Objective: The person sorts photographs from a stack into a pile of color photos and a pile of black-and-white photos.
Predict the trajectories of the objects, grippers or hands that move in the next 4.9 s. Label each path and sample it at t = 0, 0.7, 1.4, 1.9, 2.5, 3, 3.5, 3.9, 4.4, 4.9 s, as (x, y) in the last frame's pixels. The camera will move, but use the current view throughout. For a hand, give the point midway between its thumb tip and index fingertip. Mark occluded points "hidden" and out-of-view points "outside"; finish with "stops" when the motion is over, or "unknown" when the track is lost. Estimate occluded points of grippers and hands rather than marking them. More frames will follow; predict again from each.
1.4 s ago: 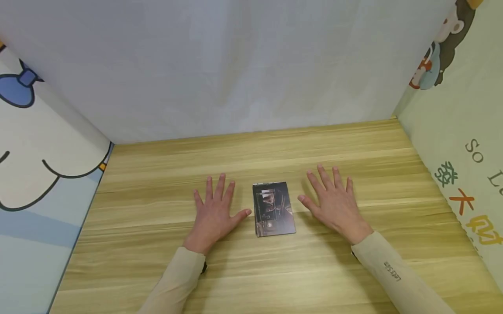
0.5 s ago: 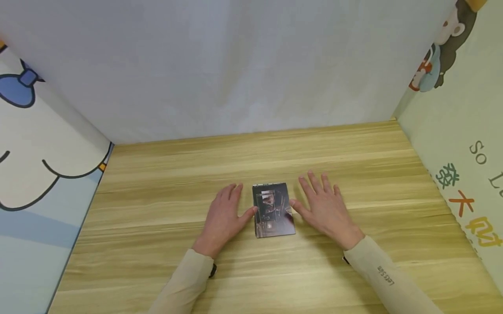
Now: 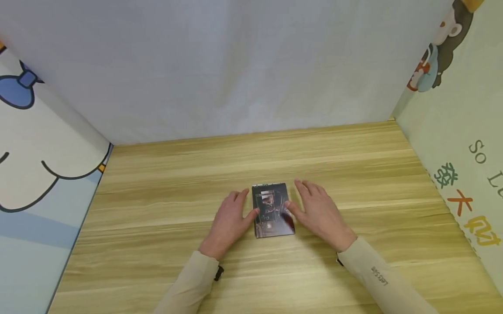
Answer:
dark color photo of a room interior: (273, 210) (273, 210) (273, 211) (273, 210) (272, 208) (273, 205) (274, 204) (269, 203) (254, 206) (241, 209)
left hand: (250, 197) (251, 199) (253, 202) (253, 201) (251, 198) (251, 195) (252, 194) (247, 192) (233, 194) (220, 199)
right hand: (286, 189) (283, 196) (282, 198) (282, 198) (283, 195) (284, 192) (284, 191) (280, 191) (267, 192) (254, 194)

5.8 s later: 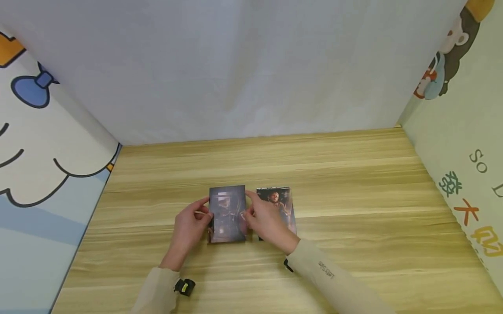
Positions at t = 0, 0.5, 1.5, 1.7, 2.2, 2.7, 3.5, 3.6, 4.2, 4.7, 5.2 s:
dark color portrait photo of a man: (277, 214) (277, 214) (277, 214) (277, 214) (277, 214) (277, 214) (277, 214) (277, 214) (277, 214) (261, 201) (262, 202)
left hand: (210, 203) (207, 204) (205, 206) (205, 206) (212, 202) (222, 201) (246, 203) (249, 203) (254, 205) stops
right hand: (243, 199) (240, 201) (236, 202) (236, 201) (240, 200) (256, 199) (280, 199) (282, 199) (286, 200) (284, 203) (282, 200)

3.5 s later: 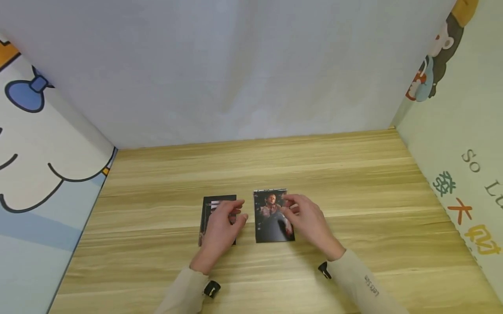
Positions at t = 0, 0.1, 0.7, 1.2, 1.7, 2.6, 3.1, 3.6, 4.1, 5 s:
dark color portrait photo of a man: (273, 215) (273, 215) (273, 215) (269, 212) (269, 212) (272, 211) (270, 211) (264, 212) (254, 214) (241, 215)
left hand: (243, 205) (246, 205) (251, 207) (251, 205) (251, 205) (252, 203) (249, 202) (244, 203) (235, 205) (222, 207)
right hand: (277, 201) (279, 201) (283, 202) (281, 205) (279, 201) (284, 199) (281, 199) (277, 201) (269, 203) (255, 204)

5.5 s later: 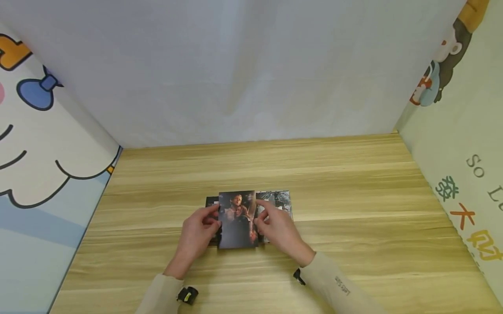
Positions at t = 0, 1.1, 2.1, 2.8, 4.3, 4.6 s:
dark color portrait photo of a man: (237, 219) (222, 218) stops
left hand: (218, 211) (204, 207) (202, 208) (203, 209) (216, 200) (228, 200)
right hand: (253, 208) (239, 207) (236, 208) (236, 209) (247, 205) (258, 203)

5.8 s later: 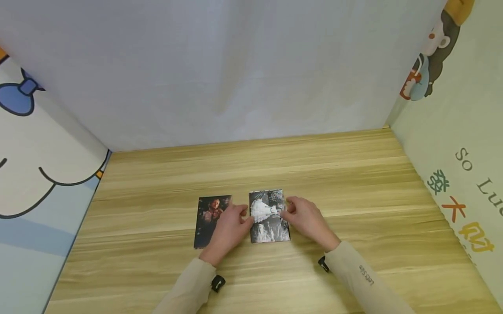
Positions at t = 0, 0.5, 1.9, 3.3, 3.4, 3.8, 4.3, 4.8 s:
black-and-white photo of a white dress: (268, 215) (268, 215) (273, 210) (298, 207) (299, 207) (305, 208) (311, 208) (315, 210)
left hand: (247, 209) (249, 210) (252, 204) (274, 202) (276, 202) (282, 201) (287, 202) (292, 205)
right hand: (279, 203) (278, 204) (286, 197) (309, 196) (311, 196) (316, 197) (321, 197) (323, 198)

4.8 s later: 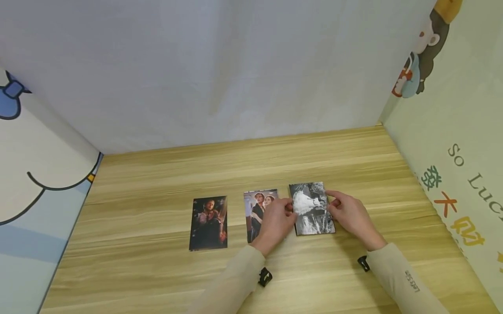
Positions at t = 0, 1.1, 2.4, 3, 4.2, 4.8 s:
left hand: (288, 205) (290, 212) (264, 203) (245, 207) (244, 218) (243, 217)
right hand: (319, 196) (321, 198) (306, 198) (289, 201) (274, 211) (275, 213)

